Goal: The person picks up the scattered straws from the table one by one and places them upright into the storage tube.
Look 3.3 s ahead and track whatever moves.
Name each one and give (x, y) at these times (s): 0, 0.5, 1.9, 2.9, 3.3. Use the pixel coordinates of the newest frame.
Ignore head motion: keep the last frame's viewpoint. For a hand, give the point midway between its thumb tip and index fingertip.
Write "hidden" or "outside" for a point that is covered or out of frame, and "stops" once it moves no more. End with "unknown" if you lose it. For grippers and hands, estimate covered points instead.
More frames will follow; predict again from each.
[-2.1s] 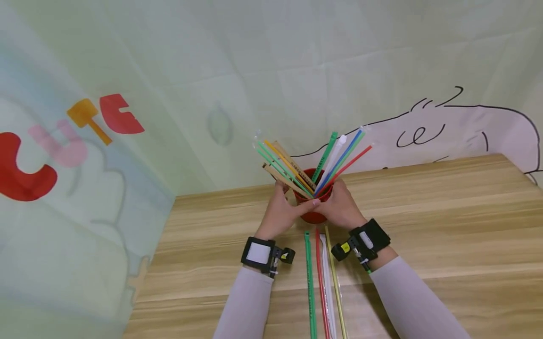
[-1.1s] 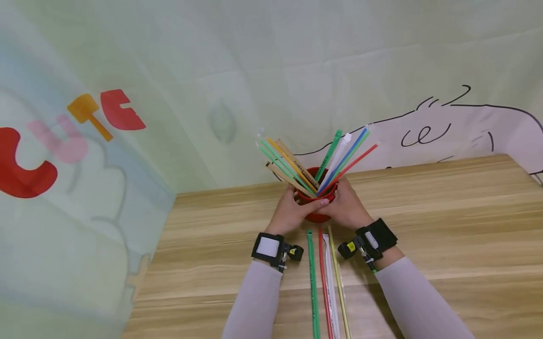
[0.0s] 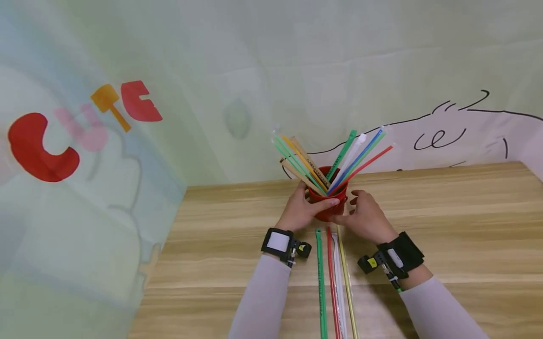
yellow straw: (347, 282) (346, 281) (365, 263) (406, 161) (394, 151)
right hand: (329, 203) (328, 237) (354, 214) (429, 131) (409, 126)

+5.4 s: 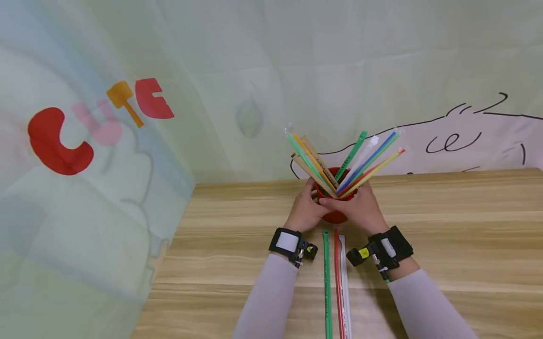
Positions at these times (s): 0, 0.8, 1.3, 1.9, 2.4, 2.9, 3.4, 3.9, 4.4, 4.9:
green wrapped straw: (327, 285) (327, 285) (327, 285) (327, 285) (325, 287) (314, 281) (305, 258) (298, 235) (294, 213) (291, 186)
left hand: (320, 188) (322, 186) (313, 185) (310, 228) (312, 247) (303, 241) (291, 222) (277, 200) (270, 184) (264, 160)

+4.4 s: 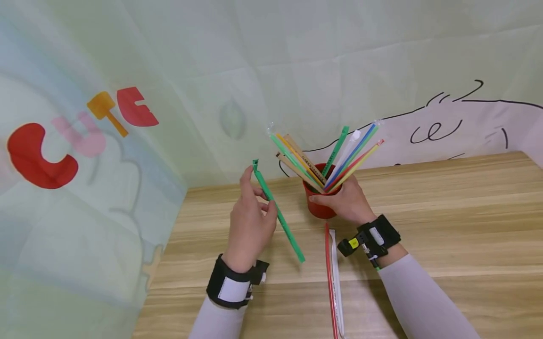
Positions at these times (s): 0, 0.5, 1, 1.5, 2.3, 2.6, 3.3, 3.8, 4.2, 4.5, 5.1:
green wrapped straw: (279, 212) (274, 185) (277, 161) (286, 164) (299, 174) stops
left hand: (255, 184) (246, 161) (246, 141) (257, 145) (282, 177) (289, 184) (309, 186) stops
right hand: (305, 183) (305, 183) (306, 184) (305, 183) (305, 183) (305, 183) (303, 184) (304, 182) (303, 183) (309, 185) (326, 209)

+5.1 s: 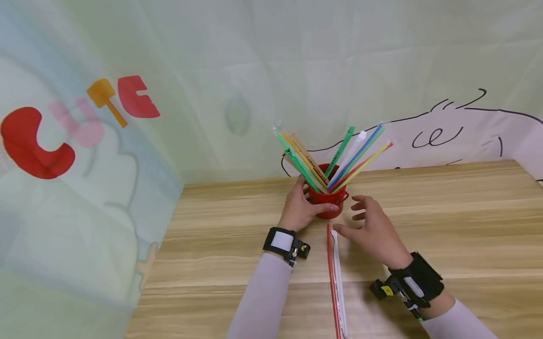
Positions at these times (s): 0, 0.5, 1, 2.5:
white wrapped straw: (339, 283) (340, 283) (347, 283) (357, 243)
right hand: (331, 210) (327, 248) (324, 258) (351, 210)

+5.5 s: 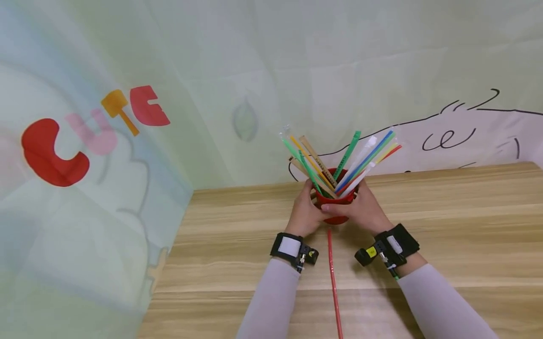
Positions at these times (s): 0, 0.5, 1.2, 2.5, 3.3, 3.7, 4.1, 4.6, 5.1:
red wrapped straw: (333, 285) (333, 285) (333, 285) (327, 287) (310, 277) (291, 232) (285, 190) (291, 161) (303, 177)
left hand: (320, 190) (319, 190) (315, 193) (317, 255) (295, 235) (268, 198) (260, 167) (268, 147) (292, 172)

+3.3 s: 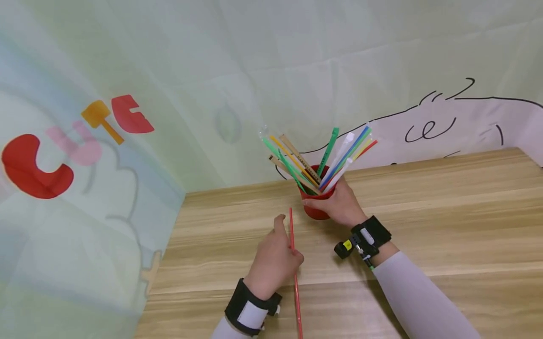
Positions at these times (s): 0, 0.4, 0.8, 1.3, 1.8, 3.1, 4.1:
red wrapped straw: (295, 273) (273, 230) (263, 190) (269, 162) (285, 176) stops
left hand: (279, 233) (250, 198) (238, 169) (244, 149) (273, 171) (310, 181) (311, 182)

